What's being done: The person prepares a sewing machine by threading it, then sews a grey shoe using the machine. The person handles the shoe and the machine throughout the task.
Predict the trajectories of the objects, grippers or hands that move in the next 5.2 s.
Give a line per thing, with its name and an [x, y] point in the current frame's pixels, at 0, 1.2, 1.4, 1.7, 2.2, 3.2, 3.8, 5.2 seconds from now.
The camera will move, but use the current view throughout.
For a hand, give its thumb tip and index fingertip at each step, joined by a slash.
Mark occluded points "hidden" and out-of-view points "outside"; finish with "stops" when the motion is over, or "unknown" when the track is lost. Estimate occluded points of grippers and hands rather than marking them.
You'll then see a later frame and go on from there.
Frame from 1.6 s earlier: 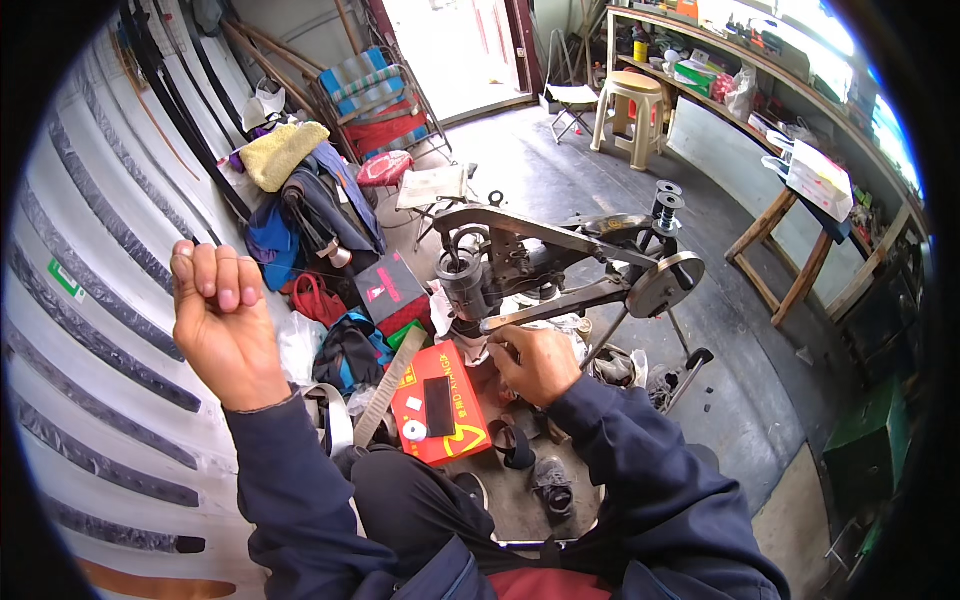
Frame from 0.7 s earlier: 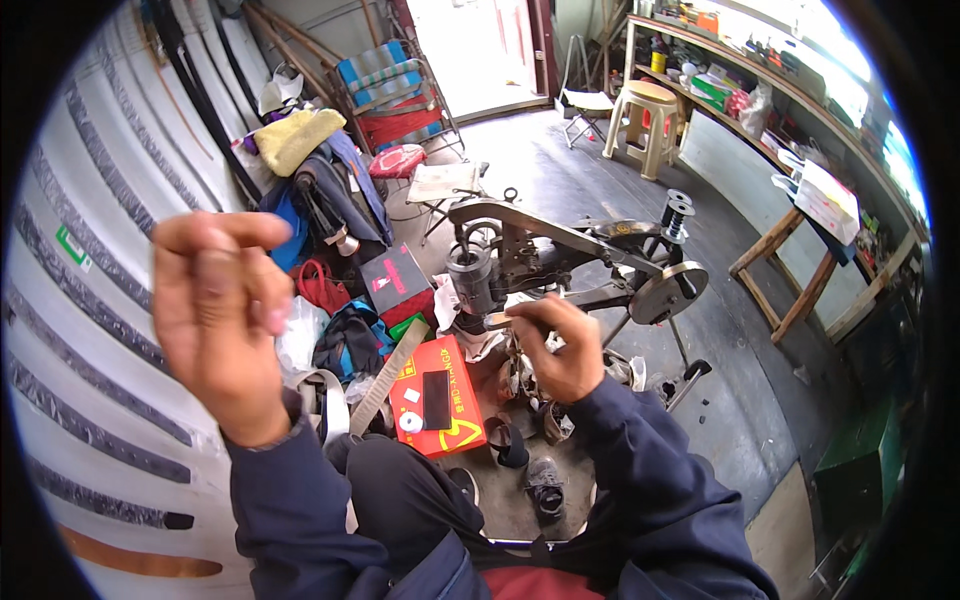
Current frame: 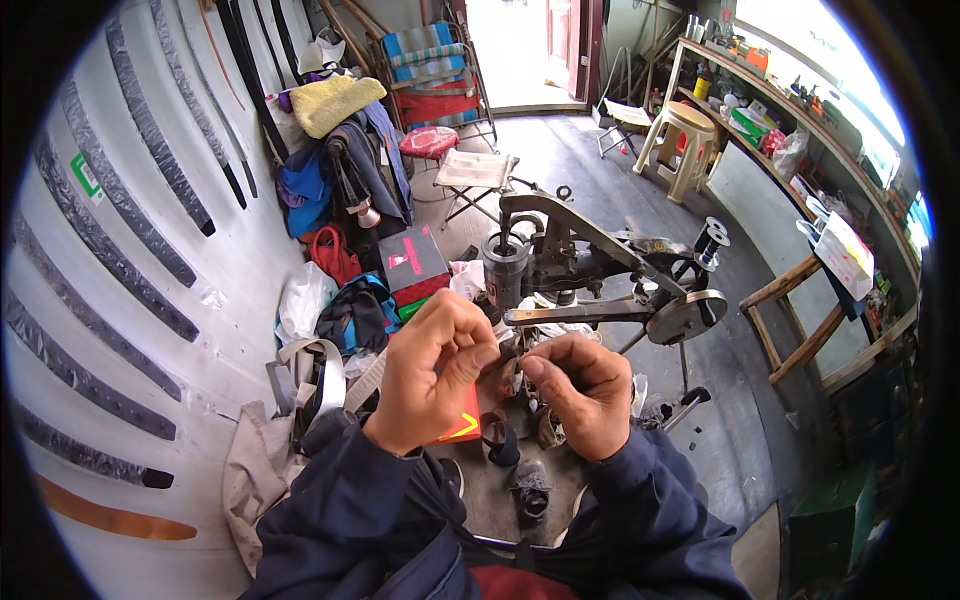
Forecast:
thin sewing thread: [510, 354] [501, 299] [504, 293] [496, 291] [498, 285] [541, 274] [522, 266] [497, 289]
left hand: [491, 340]/[480, 343] [449, 322]/[449, 317] [458, 334]/[458, 331] [457, 338]/[458, 334] [459, 339]/[460, 338] [539, 288]/[542, 273] [503, 276]/[519, 275] [463, 302]/[465, 287]
right hand: [531, 366]/[528, 365] [567, 258]/[560, 252] [556, 255]/[555, 247] [543, 245]/[542, 238] [542, 219]/[542, 216] [546, 258]/[542, 262] [537, 259]/[535, 260] [538, 273]/[528, 274]

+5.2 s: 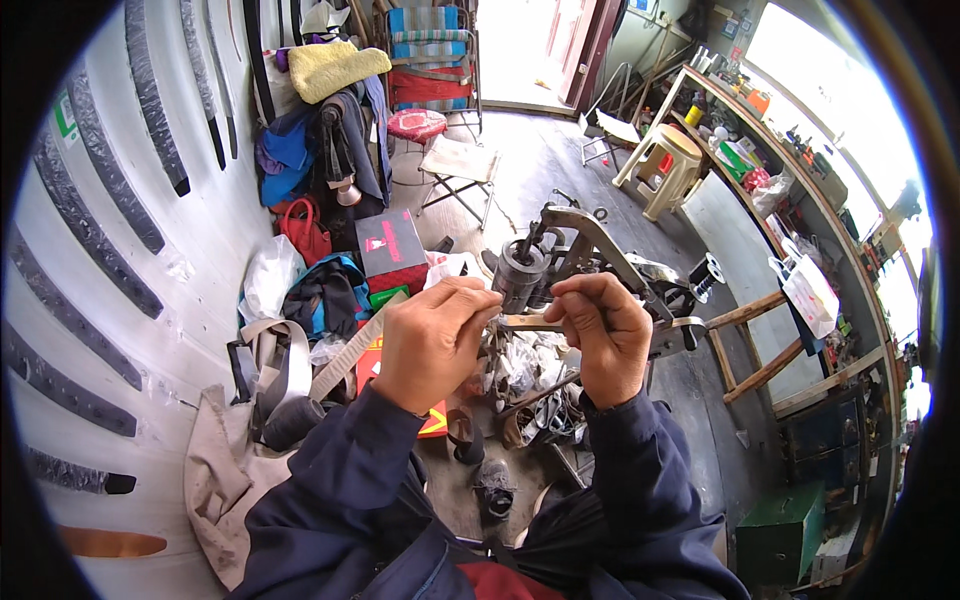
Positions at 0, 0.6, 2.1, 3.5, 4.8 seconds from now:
thin sewing thread: [525, 301] [512, 292] [519, 263] [515, 247] [525, 233]
left hand: [484, 309]/[491, 294] [496, 295]/[498, 285] [502, 260]/[506, 249] [503, 234]/[496, 241] [508, 230]/[502, 235]
right hand: [572, 292]/[560, 290] [527, 293]/[521, 287] [530, 284]/[531, 279] [537, 267]/[537, 257] [558, 268]/[559, 238]

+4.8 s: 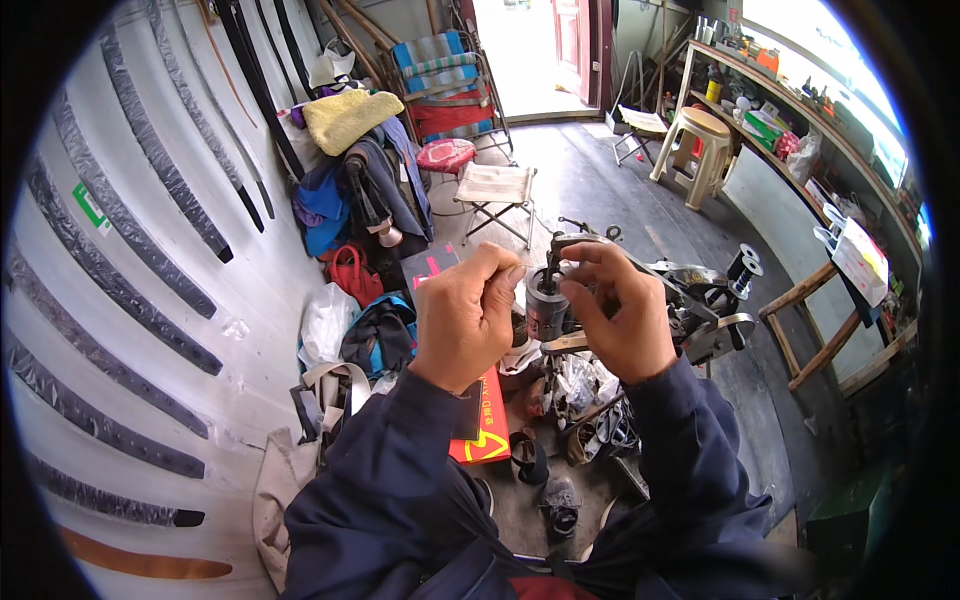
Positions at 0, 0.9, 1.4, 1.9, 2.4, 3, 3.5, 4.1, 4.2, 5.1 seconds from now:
thin sewing thread: [537, 267] [548, 275] [541, 279] [556, 278] [555, 277] [569, 277] [553, 278] [565, 269] [567, 266] [573, 261]
left hand: [518, 268]/[514, 273] [534, 281]/[529, 285] [536, 269]/[527, 282] [547, 287]/[553, 275] [542, 280]/[544, 278] [548, 295]/[555, 289] [536, 288]/[546, 279] [555, 268]/[555, 266] [553, 270]/[553, 267] [561, 267]/[565, 256]
right hand: [576, 295]/[573, 265] [575, 264]/[562, 278] [560, 294]/[553, 282] [569, 282]/[560, 282] [568, 285]/[563, 283] [572, 286]/[564, 287] [571, 285]/[570, 272] [581, 267]/[572, 273] [582, 265]/[574, 272] [590, 260]/[580, 265]

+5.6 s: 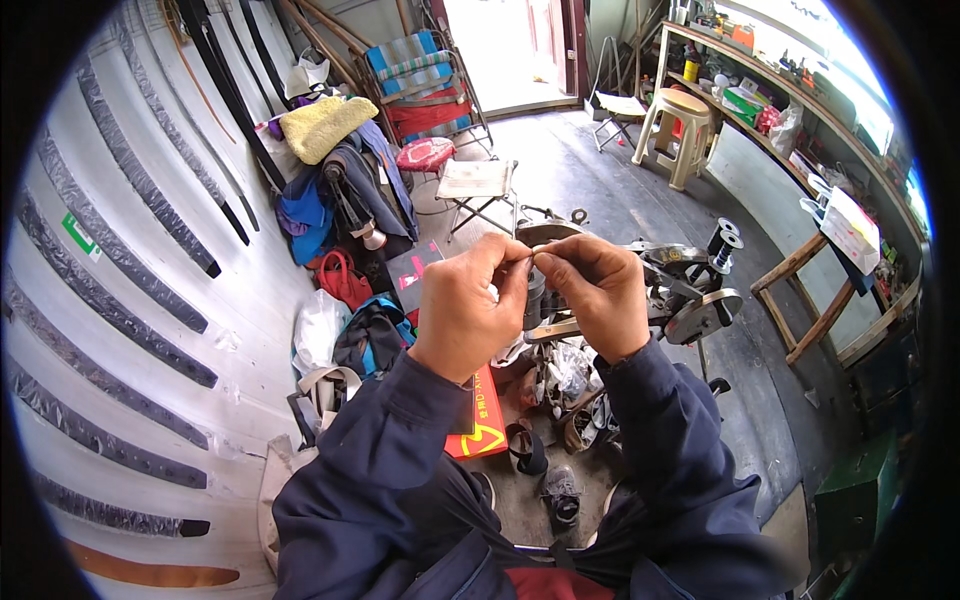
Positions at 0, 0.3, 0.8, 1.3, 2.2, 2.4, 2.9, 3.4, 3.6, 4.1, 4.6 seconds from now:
thin sewing thread: [533, 255] [531, 257] [533, 257] [531, 267] [536, 274] [528, 272] [527, 297] [552, 315] [551, 305] [569, 303] [576, 292]
left hand: [523, 259]/[523, 256] [520, 266]/[518, 262] [465, 253]/[468, 242] [520, 270]/[515, 261] [524, 275]/[523, 291] [506, 267]/[509, 283] [478, 278]/[507, 290] [538, 276]/[557, 290] [537, 259]/[551, 271] [541, 261]/[563, 270] [529, 260]/[548, 273]
right hand: [543, 263]/[542, 258] [546, 265]/[546, 262] [553, 259]/[552, 258] [551, 266]/[547, 263] [559, 275]/[559, 269] [558, 274]/[560, 269] [560, 310]/[564, 282] [559, 344]/[560, 342] [565, 343]/[563, 342] [582, 334]/[575, 346] [618, 320]/[607, 339]

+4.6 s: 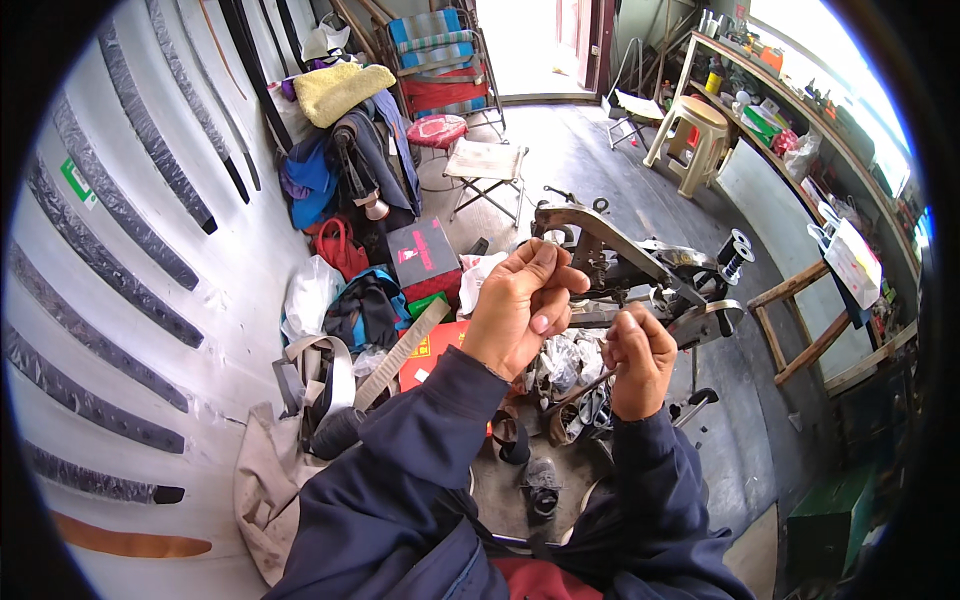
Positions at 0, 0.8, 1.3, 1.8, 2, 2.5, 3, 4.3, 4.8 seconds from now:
thin sewing thread: [588, 282] [587, 262] [579, 261] [558, 278] [558, 280] [568, 291] [485, 331] [492, 342] [511, 356]
left hand: [544, 243]/[563, 259] [544, 237]/[557, 255] [539, 238]/[554, 254] [536, 237]/[551, 256] [535, 239]/[549, 258] [530, 255]/[555, 260] [464, 331]/[472, 328] [474, 344]/[481, 345] [503, 363]/[508, 365]
right hand: [626, 315]/[614, 334] [638, 275]/[640, 307] [619, 286]/[609, 284] [580, 304]/[581, 304] [580, 310]/[584, 307] [590, 311]/[588, 307] [639, 337]/[644, 313] [645, 423]/[640, 420] [644, 420]/[637, 417]

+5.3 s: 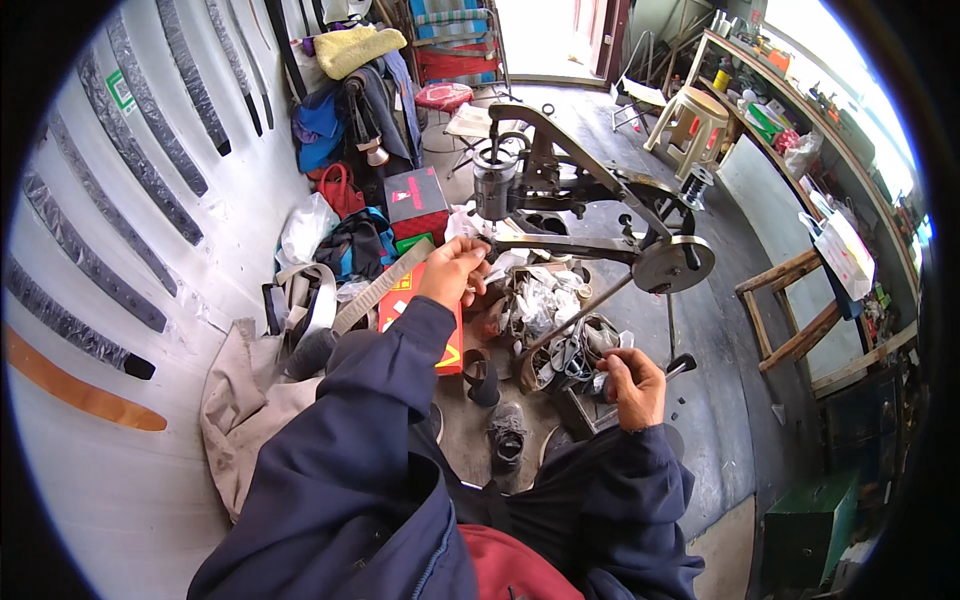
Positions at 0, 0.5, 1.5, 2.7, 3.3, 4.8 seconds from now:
grey shoe: [507, 433] [507, 433] [507, 433] [562, 413] [538, 398] [521, 437]
thin sewing thread: [489, 246] [444, 232] [464, 299] hidden hidden hidden
left hand: [478, 250]/[484, 251] [428, 231]/[431, 231] [460, 305]/[456, 306] [540, 416]/[537, 406] [507, 411]/[517, 398] [506, 403]/[510, 394]
right hand: [614, 357]/[605, 357] [602, 359]/[596, 362] [559, 379]/[562, 374] [554, 426]/[554, 409] [534, 426]/[538, 409] [558, 384]/[537, 389]

